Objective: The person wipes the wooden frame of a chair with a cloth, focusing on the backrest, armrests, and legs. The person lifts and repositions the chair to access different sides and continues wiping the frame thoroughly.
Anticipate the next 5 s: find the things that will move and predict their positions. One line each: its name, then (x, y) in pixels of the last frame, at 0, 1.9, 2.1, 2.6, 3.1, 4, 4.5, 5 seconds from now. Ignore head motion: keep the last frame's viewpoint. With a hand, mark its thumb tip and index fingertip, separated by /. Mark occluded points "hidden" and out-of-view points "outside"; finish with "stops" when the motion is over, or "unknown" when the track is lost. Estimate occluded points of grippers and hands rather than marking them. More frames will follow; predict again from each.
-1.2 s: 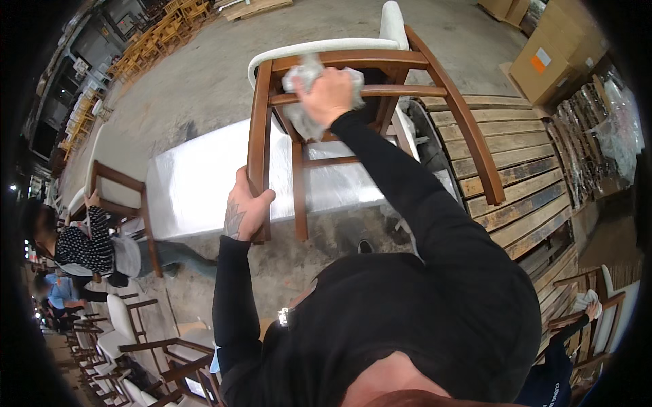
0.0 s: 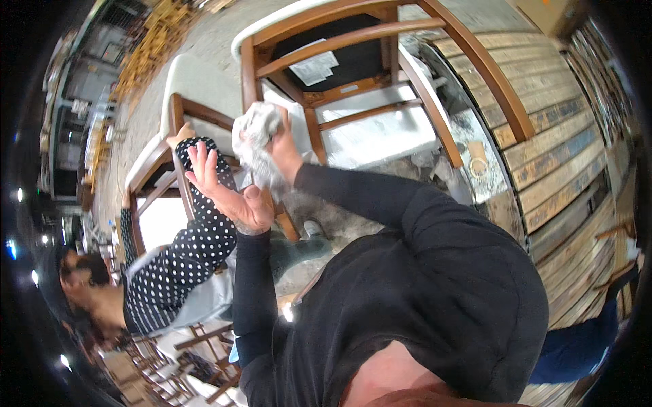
light grey wiping cloth: (258, 140) (404, 132) (350, 152) (193, 210) (180, 127) (125, 185) (147, 164) (141, 167)
left hand: (249, 183)/(208, 149) (273, 163)/(249, 131) (235, 186)/(236, 184) (144, 259)/(130, 263) (151, 259)/(148, 260) (155, 266)/(148, 253) stops
right hand: (243, 133)/(254, 111) (399, 123)/(403, 117) (369, 114)/(342, 99) (204, 226)/(192, 203) (187, 129)/(171, 116) (128, 199)/(111, 190) (154, 159)/(144, 164) (151, 166)/(138, 174)

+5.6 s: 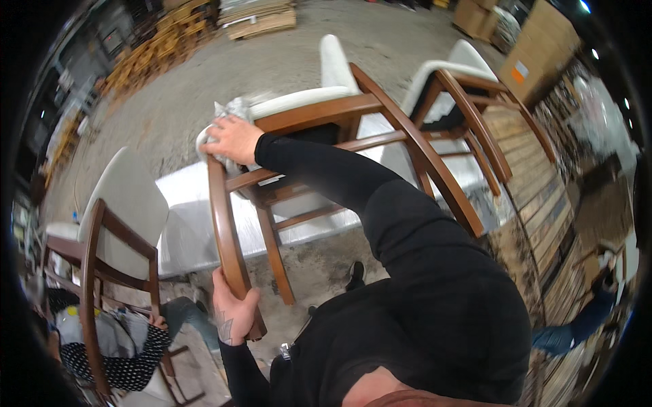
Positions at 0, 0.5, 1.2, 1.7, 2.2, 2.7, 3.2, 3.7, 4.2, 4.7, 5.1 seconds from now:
light grey wiping cloth: (232, 120) (371, 147) (363, 136) (239, 274) (247, 164) (242, 178) (240, 190) (261, 238) (268, 235) (335, 198) (289, 202)
left hand: (253, 290)/(229, 267) (250, 289)/(230, 266) (254, 289)/(230, 266) (193, 278)/(205, 264) (210, 277)/(212, 266) (226, 282)/(215, 271) (226, 280)/(211, 268) (232, 277)/(213, 266) (238, 275)/(217, 266) (237, 271)/(213, 270) (239, 274)/(211, 273)
right hand: (221, 149)/(203, 147) (357, 164)/(364, 131) (357, 136)/(368, 124) (233, 285)/(224, 260) (240, 160)/(229, 153) (226, 181)/(226, 175) (225, 189)/(229, 186) (263, 248)/(259, 244) (272, 234)/(263, 227) (325, 196)/(330, 185) (280, 193)/(282, 185)

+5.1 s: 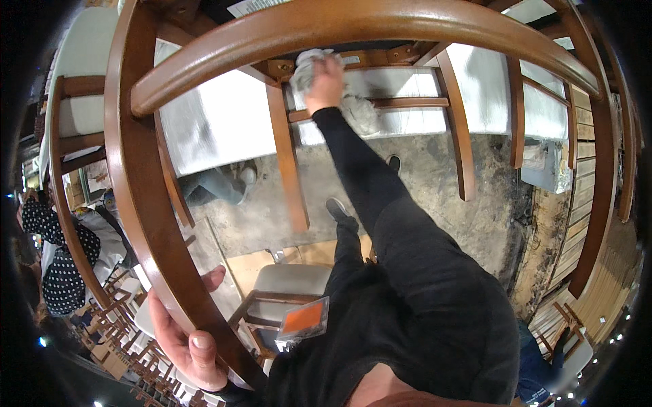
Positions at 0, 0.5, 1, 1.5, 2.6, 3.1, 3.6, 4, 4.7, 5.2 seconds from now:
light grey wiping cloth: (321, 79) (310, 90) (298, 93) (286, 88) (296, 87) (361, 78) (364, 74) outside outside outside
left hand: (200, 341)/(167, 264) (201, 334)/(174, 259) (202, 334)/(185, 261) (201, 339)/(181, 262) (192, 338)/(169, 264) (193, 332)/(170, 261) (184, 320)/(174, 257) (184, 304)/(177, 250) (183, 302)/(178, 253) (181, 306)/(171, 252)
right hand: (308, 64)/(313, 52) (312, 84)/(311, 75) (301, 82)/(301, 79) (296, 73)/(291, 64) (304, 78)/(302, 65) (372, 74)/(402, 64) (377, 61)/(402, 61) outside outside outside

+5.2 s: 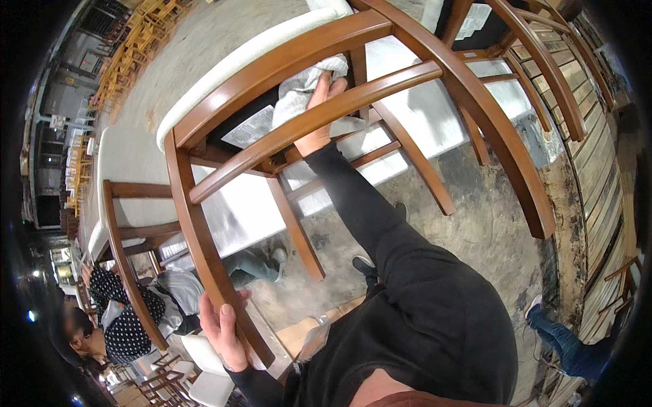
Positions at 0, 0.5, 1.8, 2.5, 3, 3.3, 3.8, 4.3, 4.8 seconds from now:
light grey wiping cloth: (306, 94) (319, 98) (212, 169) (213, 152) (225, 153) (207, 162) (198, 170) (294, 236) (278, 194)
right hand: (301, 86)/(322, 69) (312, 106)/(325, 85) (216, 182)/(211, 157) (215, 151)/(230, 125) (208, 178)/(217, 146) (199, 178)/(217, 139) (212, 208)/(202, 186) (306, 259)/(302, 255) (281, 214)/(281, 208)

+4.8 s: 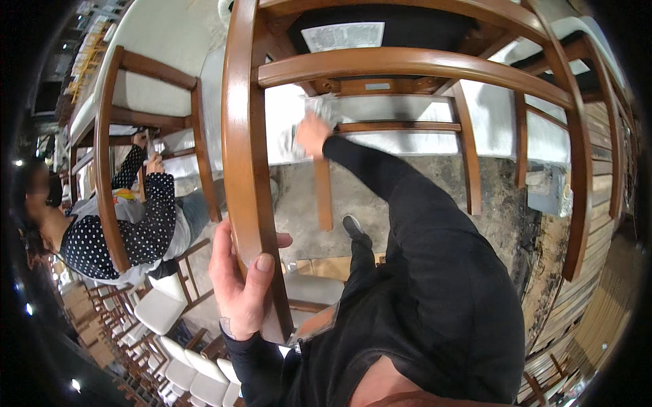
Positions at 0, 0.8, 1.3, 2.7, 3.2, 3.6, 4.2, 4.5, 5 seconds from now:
light grey wiping cloth: (311, 122) (429, 121) (452, 149) hidden (532, 48) outside (442, 61) outside (445, 116)
left hand: (266, 255)/(249, 213) (243, 247)/(230, 199) (226, 247)/(214, 210) (215, 215)/(208, 220) (254, 200)/(217, 210) (244, 203)/(210, 207) (241, 205)/(214, 212) (224, 202)/(208, 212) (230, 211)/(204, 219)
right hand: (306, 145)/(308, 138) (427, 125)/(431, 115) (458, 168)/(459, 153) (455, 174)/(456, 172) (535, 67)/(526, 42) outside (446, 47)/(439, 50) outside (435, 143)/(433, 129)

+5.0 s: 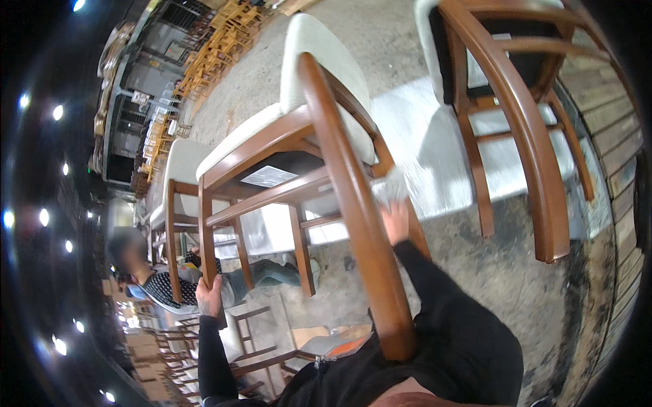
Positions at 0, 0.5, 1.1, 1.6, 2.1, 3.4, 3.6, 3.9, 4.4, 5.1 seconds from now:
light grey wiping cloth: (390, 191) (271, 107) (218, 216) (229, 191) (198, 303) (294, 198) (293, 185) (308, 210) (314, 258) (287, 296)
left hand: (218, 275)/(212, 278) (230, 290)/(220, 269) (238, 300)/(226, 270) (237, 303)/(227, 270) (188, 321)/(188, 274) (294, 192)/(298, 190) (296, 190)/(292, 190) (315, 218)/(307, 212) (321, 269)/(311, 257) (280, 268)/(270, 256)
right hand: (383, 219)/(382, 206) (285, 134)/(279, 94) (229, 213)/(208, 200) (226, 186)/(219, 181) (207, 292)/(201, 283) (237, 196)/(248, 185) (236, 195)/(246, 185) (237, 195)/(249, 186) (236, 199)/(248, 189) (231, 206)/(254, 197)

